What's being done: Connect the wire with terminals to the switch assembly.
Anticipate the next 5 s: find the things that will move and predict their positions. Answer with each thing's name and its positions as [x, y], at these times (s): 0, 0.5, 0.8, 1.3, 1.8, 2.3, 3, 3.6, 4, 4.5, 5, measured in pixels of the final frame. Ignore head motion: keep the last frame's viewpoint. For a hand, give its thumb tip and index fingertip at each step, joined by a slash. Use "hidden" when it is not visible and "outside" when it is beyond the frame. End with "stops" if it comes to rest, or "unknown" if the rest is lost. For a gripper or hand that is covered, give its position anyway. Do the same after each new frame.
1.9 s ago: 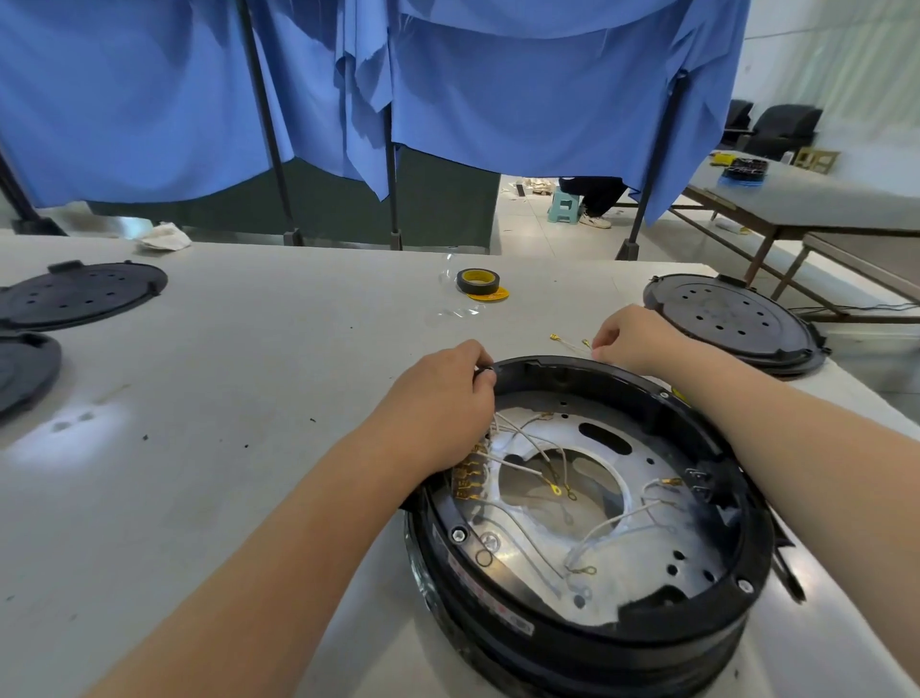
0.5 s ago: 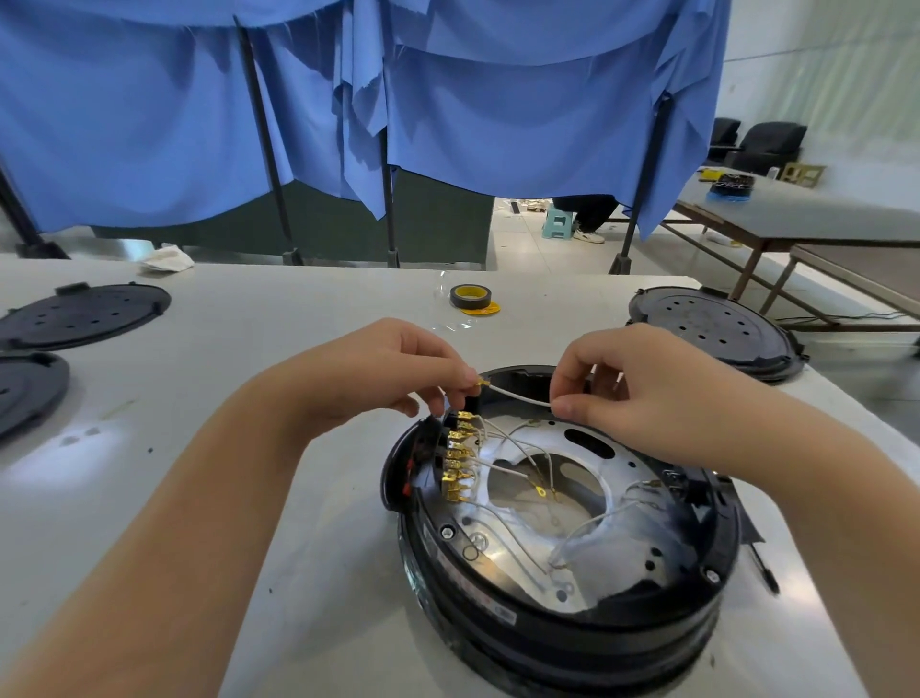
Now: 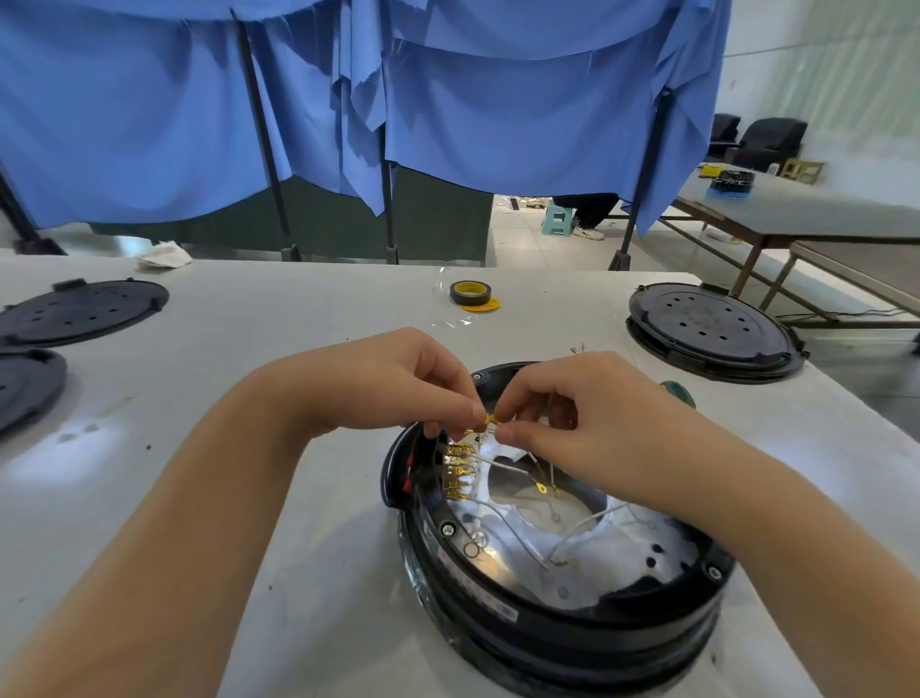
round black appliance housing: [563, 515] [557, 516] [557, 518] [557, 517] [554, 516] [555, 516] [557, 517] [556, 517] [554, 516] [534, 517] [533, 524]
white wire with brass terminals: [506, 429] [478, 477] [466, 475] [464, 475] [461, 474] [458, 474] [451, 475] [446, 475] [447, 473] [475, 465] [475, 465]
left hand: [487, 412]/[486, 432] [460, 413]/[404, 440] [455, 439]/[403, 472] [452, 441]/[402, 480] [452, 442]/[398, 475] [452, 442]/[399, 478] [448, 447]/[398, 481] [447, 449]/[396, 484] [446, 448]/[399, 481] [412, 444]/[372, 476] [524, 401]/[514, 334]
right hand: [488, 427]/[490, 427] [475, 482]/[486, 486] [465, 480]/[469, 486] [458, 476]/[465, 490] [458, 472]/[464, 486] [452, 474]/[458, 480] [451, 470]/[449, 479] [444, 470]/[436, 475] [447, 465]/[439, 471] [496, 401]/[489, 405] [610, 360]/[608, 357]

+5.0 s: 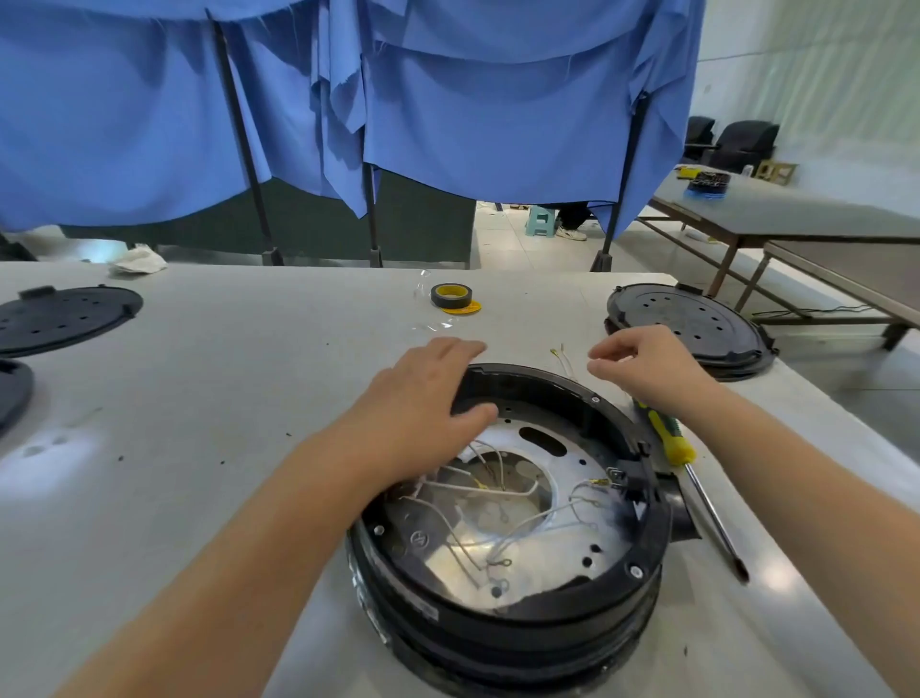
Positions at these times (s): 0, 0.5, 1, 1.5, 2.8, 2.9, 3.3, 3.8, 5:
round black appliance housing: [512, 525] [512, 522] [488, 522] [488, 522] [478, 517] [477, 518] stops
white wire with brass terminals: [563, 366] [562, 364] [548, 335] [511, 367] [570, 366] [570, 365] [568, 366] stops
left hand: [501, 404]/[491, 338] [494, 409]/[490, 346] [476, 403]/[465, 351] [505, 347]/[518, 351] [586, 482]/[573, 477] [582, 481]/[573, 478] [573, 484]/[589, 501] [572, 477]/[586, 492] [585, 471]/[569, 490]
right hand: [587, 361]/[586, 358] [575, 380]/[585, 384] [559, 341]/[559, 353] [509, 392]/[510, 378] [545, 380]/[545, 378] stops

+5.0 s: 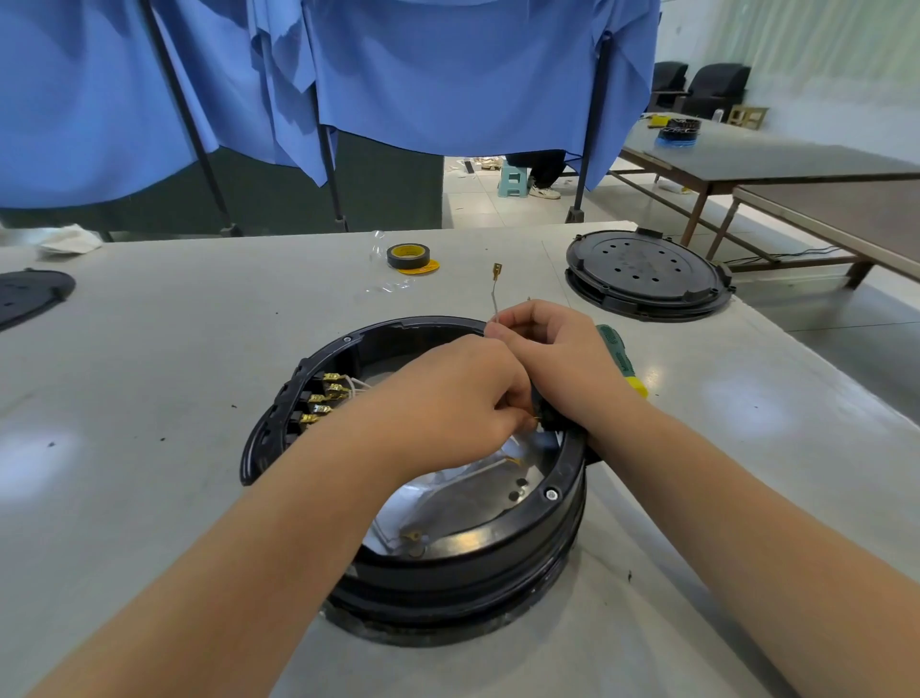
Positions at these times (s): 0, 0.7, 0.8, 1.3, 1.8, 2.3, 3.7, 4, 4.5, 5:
white wire with brass terminals: [494, 307] [495, 308] [496, 307] [497, 309] [483, 318] [490, 311] [513, 414] stops
left hand: [532, 415]/[515, 435] [530, 418]/[518, 435] [528, 417]/[515, 436] [516, 331]/[505, 358] [491, 297]/[499, 293] [498, 302]/[507, 295] [515, 406]/[537, 411] stops
right hand: [485, 327]/[486, 327] [487, 327]/[486, 329] [488, 328]/[487, 330] [489, 331]/[488, 332] [475, 337]/[466, 334] [489, 339]/[472, 322] [520, 341]/[496, 311] stops

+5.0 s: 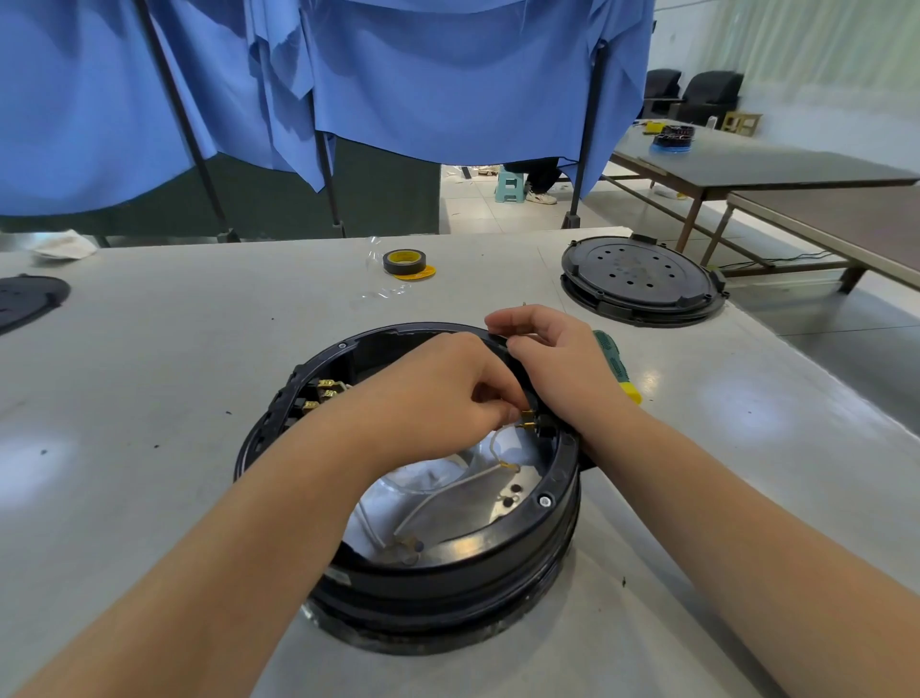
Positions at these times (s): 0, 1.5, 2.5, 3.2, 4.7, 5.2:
white wire with brass terminals: [506, 420] [482, 408] [482, 408] [482, 408] hidden hidden
white wire with brass terminals: [519, 304] [519, 304] [465, 263] [432, 297] [499, 417] [497, 417]
left hand: [512, 410]/[535, 416] [487, 381]/[491, 365] [472, 265]/[469, 253] [454, 262]/[466, 238] [510, 403]/[529, 408] [509, 404]/[528, 410]
right hand: [516, 346]/[484, 319] [545, 315]/[544, 320] [484, 320]/[481, 333] [505, 321]/[500, 332] [535, 322]/[511, 330] [533, 324]/[509, 328]

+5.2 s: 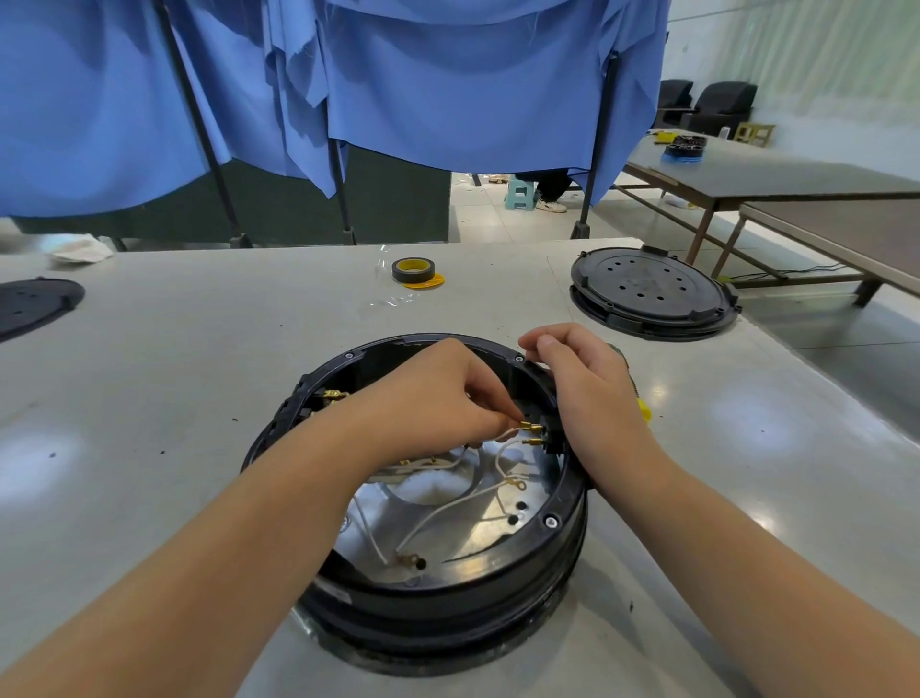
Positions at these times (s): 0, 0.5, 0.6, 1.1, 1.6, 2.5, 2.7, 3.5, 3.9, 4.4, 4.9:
left hand: [516, 419]/[535, 426] [518, 421]/[535, 427] [517, 421]/[534, 425] [520, 423]/[539, 427] [515, 422]/[538, 427] [513, 421]/[536, 425] [511, 422]/[538, 427] [513, 422]/[537, 428] [517, 423]/[541, 422] [445, 374]/[475, 377] [254, 437]/[260, 369]
right hand: [541, 339]/[517, 342] [541, 340]/[515, 342] [540, 340]/[516, 342] [535, 346]/[515, 343] [537, 358]/[514, 342] [536, 357]/[515, 343] [536, 358]/[515, 344] [534, 357]/[516, 342] [533, 359]/[518, 343] [531, 361]/[512, 336] [587, 495]/[576, 373]

